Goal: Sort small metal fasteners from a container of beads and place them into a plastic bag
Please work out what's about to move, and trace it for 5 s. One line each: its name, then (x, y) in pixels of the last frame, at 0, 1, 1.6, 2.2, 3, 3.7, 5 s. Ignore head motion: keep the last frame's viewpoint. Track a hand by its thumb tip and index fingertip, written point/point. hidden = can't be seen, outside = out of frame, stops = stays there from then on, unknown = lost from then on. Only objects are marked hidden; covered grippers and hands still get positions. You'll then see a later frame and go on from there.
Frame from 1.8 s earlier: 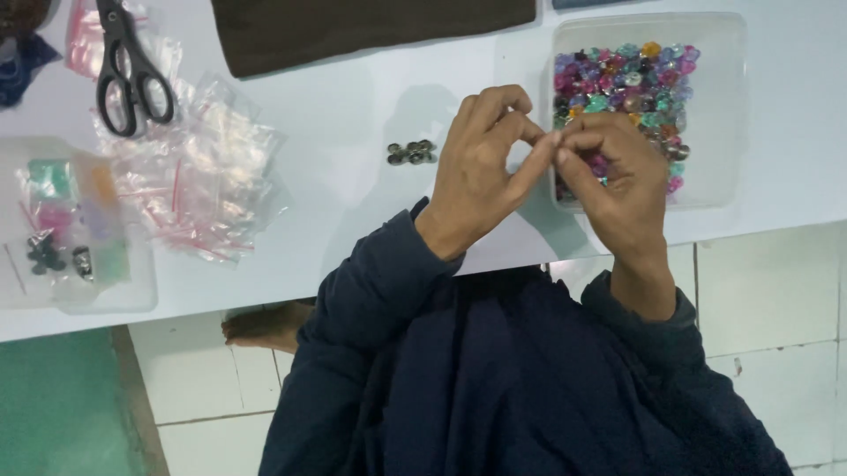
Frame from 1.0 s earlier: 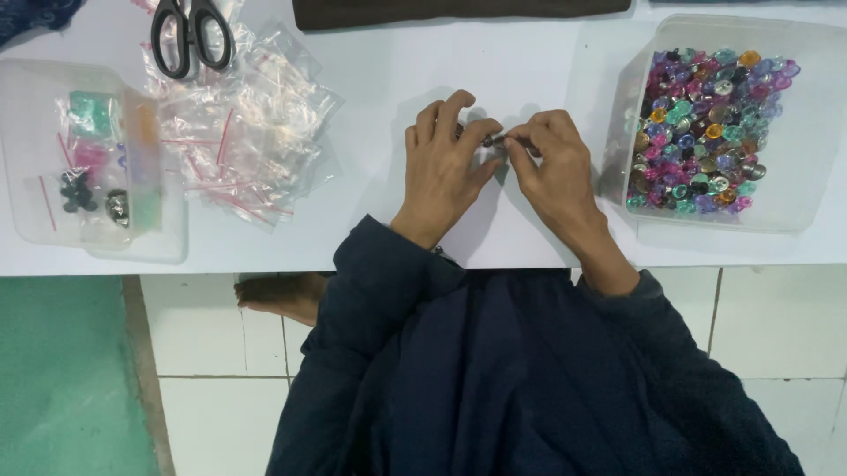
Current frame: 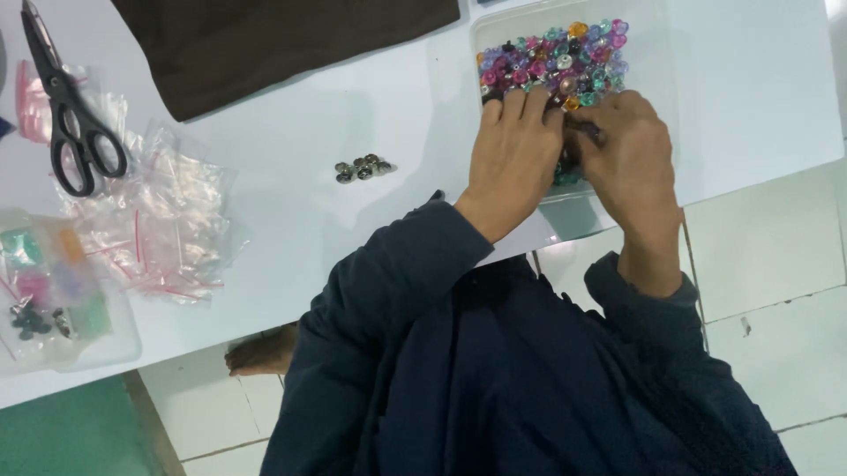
small round metal fastener: hidden (559, 109) (404, 164) (384, 159) stops
left hand: (542, 133)/(548, 128) (560, 125)/(555, 115) (397, 174)/(396, 162) (387, 180)/(369, 155) (506, 170)/(540, 128) (538, 102)/(566, 47) (564, 133)/(572, 79)
right hand: (578, 134)/(570, 121) (565, 127)/(565, 111) (401, 165)/(393, 161) (385, 159)/(369, 142) (580, 169)/(572, 119) (606, 112)/(581, 50) (569, 134)/(576, 81)

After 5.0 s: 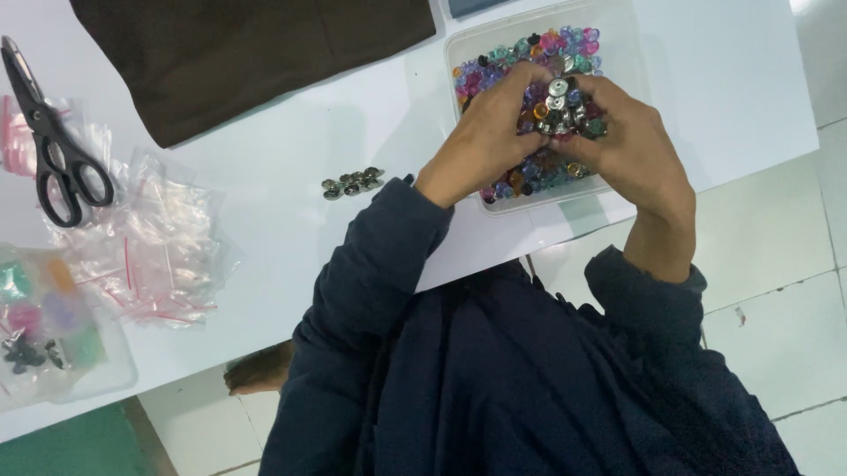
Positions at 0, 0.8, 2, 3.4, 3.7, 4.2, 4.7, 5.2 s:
small round metal fastener: hidden (581, 83) (529, 140) (387, 173) stops
left hand: (548, 138)/(552, 86) (514, 115)/(562, 74) (514, 157)/(515, 145) (371, 184)/(356, 171) (368, 181)/(355, 169) (365, 191)/(339, 163) (352, 186)/(338, 168) (355, 187)/(330, 168)
right hand: (552, 140)/(556, 88) (613, 110)/(585, 82) (519, 144)/(521, 136) (378, 171)/(376, 165) (370, 173)/(368, 161) (354, 183)/(348, 159) (351, 183)/(345, 161) (348, 190)/(339, 163)

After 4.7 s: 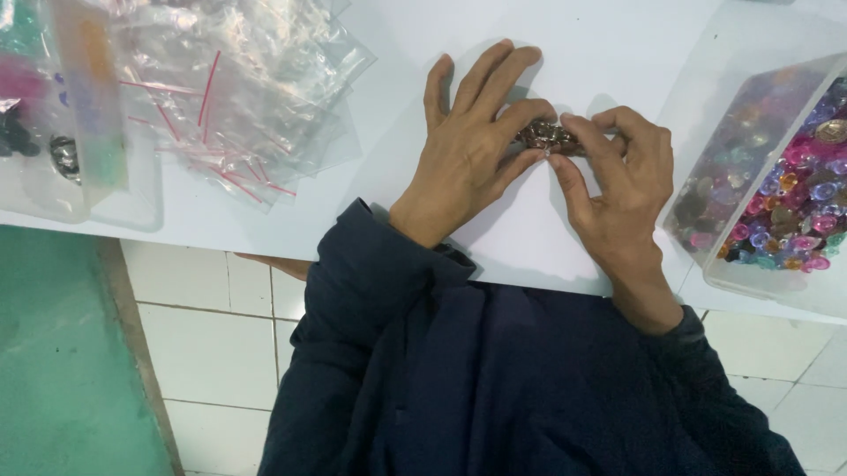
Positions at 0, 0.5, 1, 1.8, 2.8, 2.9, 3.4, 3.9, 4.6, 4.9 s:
small clear zip bag with red seal: hidden hidden hidden (253, 160) (515, 223) (520, 234) (527, 252) (530, 256) (533, 258) (529, 272)
left hand: (544, 144)/(547, 114) (543, 146)/(540, 112) (335, 179)/(328, 164) (232, 167)/(182, 146) (508, 240)/(504, 237) (511, 235)/(506, 237) (517, 236)/(507, 239) (522, 243)/(516, 247) (559, 275)/(556, 214) (559, 295)/(556, 229)
right hand: (557, 147)/(572, 116) (561, 160)/(580, 123) (436, 216)/(432, 185) (295, 141)/(299, 138) (561, 260)/(553, 247) (579, 265)/(577, 251) (528, 281)/(545, 248) (521, 284)/(550, 251) (541, 273)/(550, 277) (526, 290)/(540, 257)

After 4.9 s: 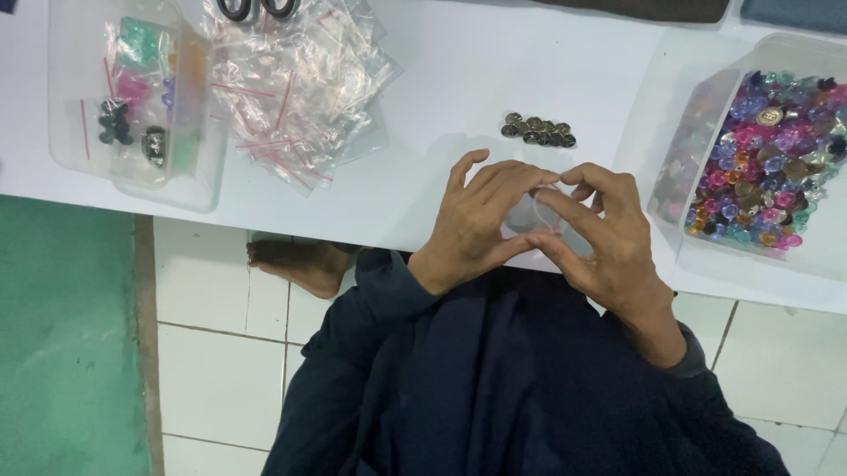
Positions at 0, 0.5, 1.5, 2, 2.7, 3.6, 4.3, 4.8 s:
small clear zip bag with red seal: (532, 214) (491, 169) (483, 148) (487, 149) (482, 144) (486, 144) (477, 147) (485, 144)
small round metal fastener: (510, 131) (510, 131) (527, 136) hidden hidden hidden hidden hidden
left hand: (560, 241)/(553, 174) (522, 190)/(502, 133) (512, 158)/(489, 115) (518, 165)/(498, 112) (513, 157)/(484, 110) (518, 157)/(494, 106) (510, 154)/(478, 115) (515, 155)/(491, 113)
right hand: (530, 228)/(540, 195) (562, 183)/(556, 164) (530, 139)/(532, 132) (527, 120)/(524, 115) (523, 114)/(528, 108) (529, 131)/(540, 131) (534, 119)/(529, 110) (533, 124)/(533, 120)

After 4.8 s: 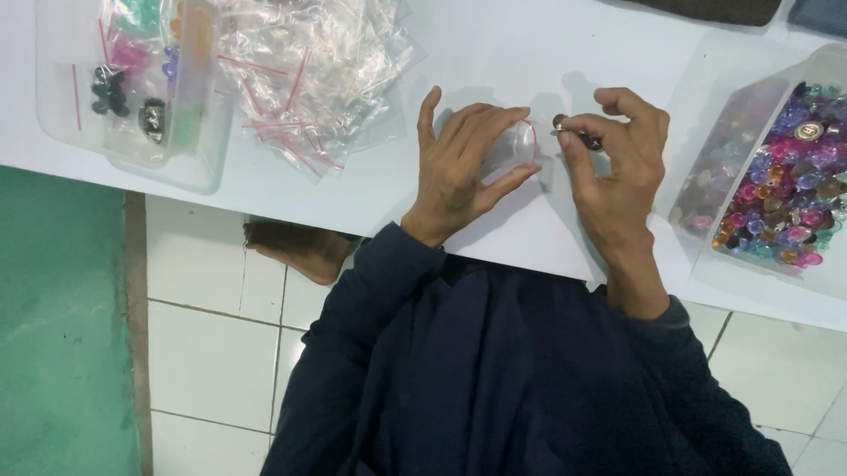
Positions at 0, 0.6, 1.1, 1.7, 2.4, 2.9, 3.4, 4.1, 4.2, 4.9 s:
small clear zip bag with red seal: (512, 145) (505, 161) (518, 156) (503, 155) (524, 160) (505, 158) (526, 152) (518, 161) (525, 161) (535, 160)
left hand: (543, 159)/(522, 114) (544, 175)/(513, 129) (554, 176)/(531, 122) (541, 172)/(506, 124) (552, 175)/(540, 125) (544, 175)/(510, 123) (556, 168)/(540, 116) (557, 181)/(525, 125) (561, 181)/(536, 124) (563, 182)/(556, 122)
right hand: (565, 128)/(565, 123) (551, 124)/(563, 112) (563, 141)/(565, 136) (588, 140)/(590, 133) (561, 154)/(564, 152) (572, 132)/(578, 122) (567, 145)/(565, 135) (607, 156)/(615, 137) (604, 147)/(604, 126) (579, 155)/(580, 147)

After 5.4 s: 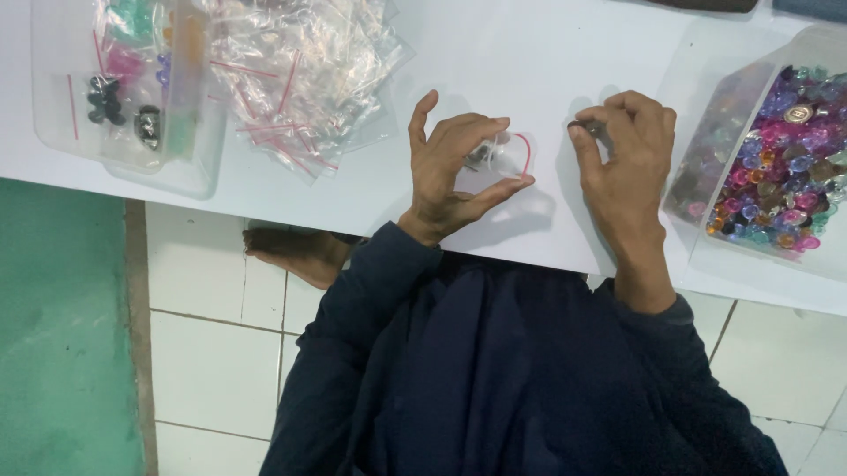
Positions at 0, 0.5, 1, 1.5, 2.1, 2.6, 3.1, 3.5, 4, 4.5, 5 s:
small clear zip bag with red seal: (499, 156) (518, 148) (506, 153) (517, 151) (519, 150) (581, 97) (599, 95) (613, 89) (604, 89) (613, 90) (599, 94)
left hand: (535, 177)/(506, 123) (547, 164)/(530, 114) (541, 171)/(507, 122) (549, 169)/(525, 118) (548, 196)/(526, 113) (570, 100)/(566, 98) (588, 116)/(595, 73) (585, 114)/(592, 45) (582, 140)/(590, 53) (593, 129)/(600, 69) (583, 94)/(575, 106)
right hand: (576, 121)/(581, 116) (558, 144)/(560, 137) (583, 143)/(585, 126) (573, 147)/(570, 139) (542, 150)/(549, 146) (572, 118)/(577, 93) (596, 89)/(603, 83) (586, 105)/(590, 103) (582, 106)/(591, 113) (606, 97)/(597, 94) (587, 106)/(622, 53)

